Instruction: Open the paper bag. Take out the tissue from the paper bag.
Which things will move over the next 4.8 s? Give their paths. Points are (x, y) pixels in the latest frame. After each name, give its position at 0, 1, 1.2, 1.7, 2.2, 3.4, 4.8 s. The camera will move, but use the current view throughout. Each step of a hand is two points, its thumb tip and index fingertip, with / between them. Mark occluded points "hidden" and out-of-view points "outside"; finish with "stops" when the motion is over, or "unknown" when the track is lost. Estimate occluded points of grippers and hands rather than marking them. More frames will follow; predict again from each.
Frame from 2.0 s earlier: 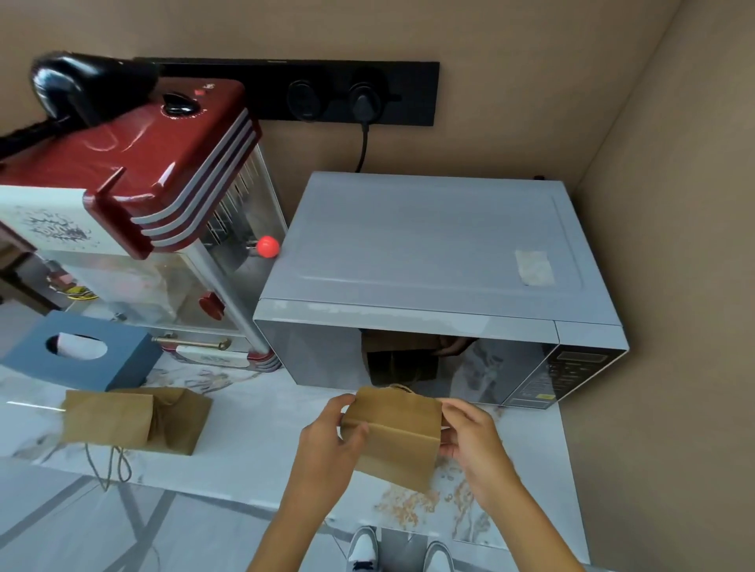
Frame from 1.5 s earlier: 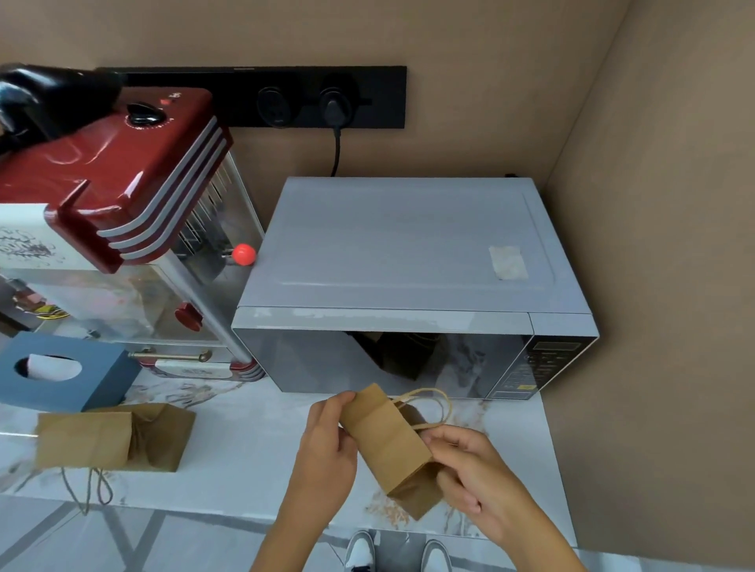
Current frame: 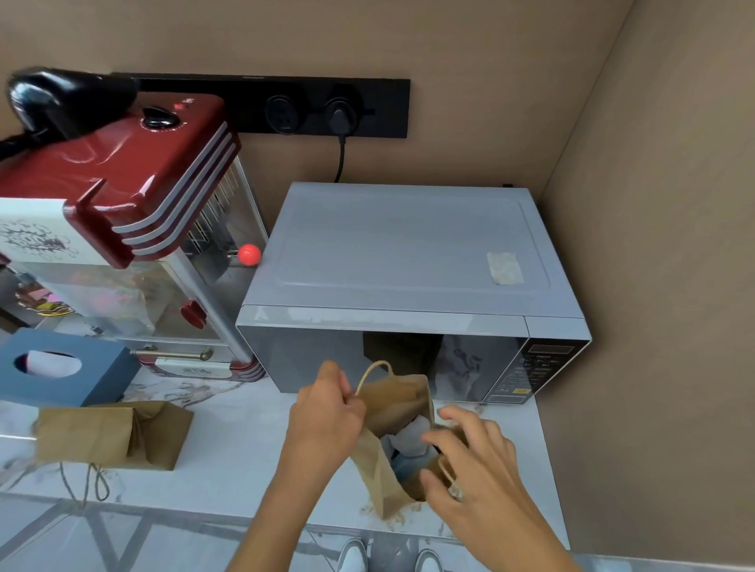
brown paper bag with handles: (395, 446) (399, 447) (403, 444) (415, 443) (413, 445) (419, 446) (426, 432)
white tissue: (409, 439) (395, 436) (393, 434) (394, 439) (392, 441) hidden hidden
white and blue paper cup: (407, 463) (404, 464) (399, 463) (397, 466) (403, 471) (397, 462) (398, 448)
left hand: (346, 402)/(348, 400) (342, 458)/(357, 399) (353, 449)/(369, 395) (357, 445)/(378, 389) (356, 445)/(380, 392) (368, 446)/(390, 393) (391, 411)/(396, 425)
right hand: (424, 476)/(412, 427) (469, 455)/(439, 405) (482, 463)/(438, 399) (439, 454)/(435, 460) (415, 454)/(420, 445) (410, 454)/(410, 451) (428, 426)/(425, 431)

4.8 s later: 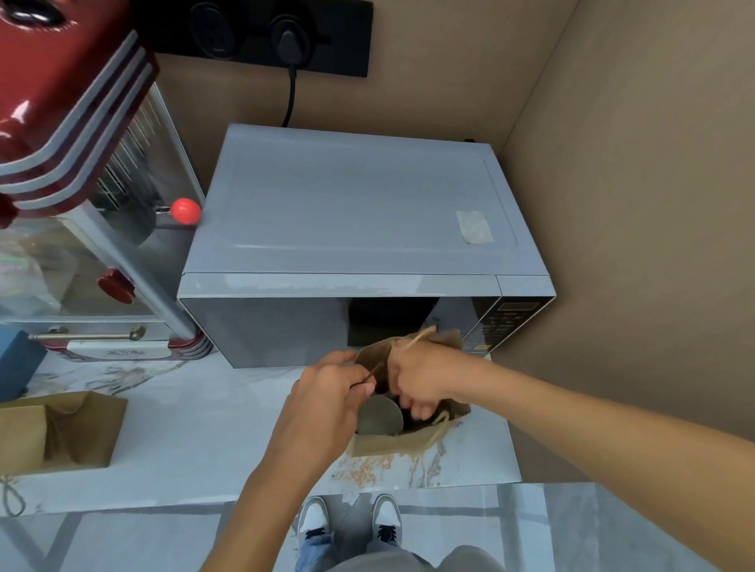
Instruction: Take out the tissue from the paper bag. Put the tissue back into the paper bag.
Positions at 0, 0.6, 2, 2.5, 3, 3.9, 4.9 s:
brown paper bag with handles: (407, 399) (409, 393) (417, 394) (418, 386) (417, 381) (445, 389) (445, 389)
white tissue: hidden hidden hidden hidden hidden (506, 337) (476, 283)
white and blue paper cup: (379, 418) (384, 417) (391, 416) (409, 416) (412, 411) (429, 395) (429, 395)
thin black straw: (375, 373) (382, 384) (390, 417) (410, 409) (419, 404) (437, 396) (437, 396)
left hand: (367, 381)/(374, 394) (368, 380)/(372, 393) (364, 366)/(382, 350) (372, 367)/(394, 351) (376, 363)/(392, 349) (452, 316)/(456, 259) (451, 269)/(470, 241)
right hand: (403, 391)/(400, 395) (403, 403)/(393, 387) (422, 420)/(422, 414) (380, 396)/(373, 386) (400, 390)/(393, 393) (485, 271)/(460, 243) (503, 259)/(510, 230)

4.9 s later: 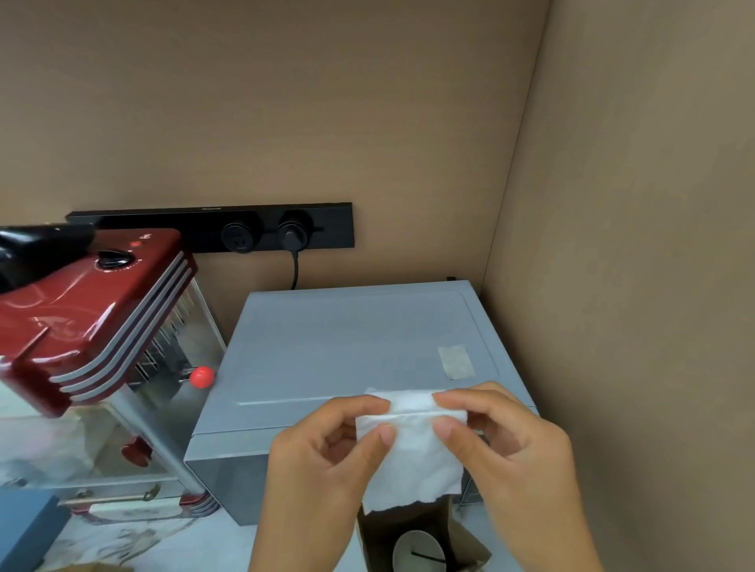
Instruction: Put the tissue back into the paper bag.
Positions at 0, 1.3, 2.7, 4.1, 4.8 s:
brown paper bag with handles: (419, 540) (416, 538) (384, 529) (397, 536) (399, 537)
white tissue: (410, 448) (429, 507) hidden hidden hidden
white and blue paper cup: (419, 553) (411, 550) hidden hidden (381, 554)
thin black straw: (429, 558) (422, 544) hidden hidden (394, 559)
left hand: (395, 432)/(399, 412) (398, 532)/(389, 497) (354, 540)/(354, 473) (359, 531)/(352, 476) outside/(338, 527)
right hand: (431, 424)/(432, 398) (434, 484)/(442, 493) (364, 544)/(360, 542) (378, 562)/(376, 555) outside/(466, 563)

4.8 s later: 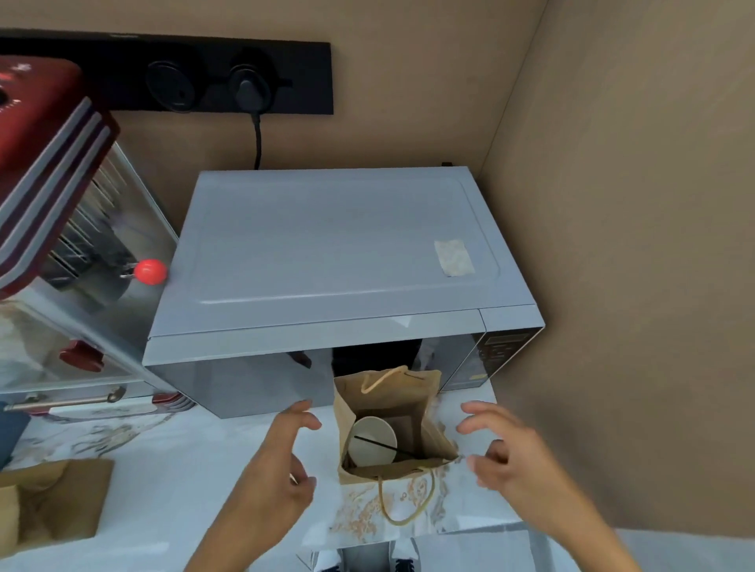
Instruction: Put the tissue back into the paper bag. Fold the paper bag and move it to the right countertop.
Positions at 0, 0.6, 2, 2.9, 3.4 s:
brown paper bag with handles: (389, 427) (390, 457) outside outside outside
left hand: (313, 483)/(327, 422) (322, 437)/(329, 442) outside outside outside
right hand: (469, 463)/(457, 449) (447, 422)/(450, 425) outside outside outside

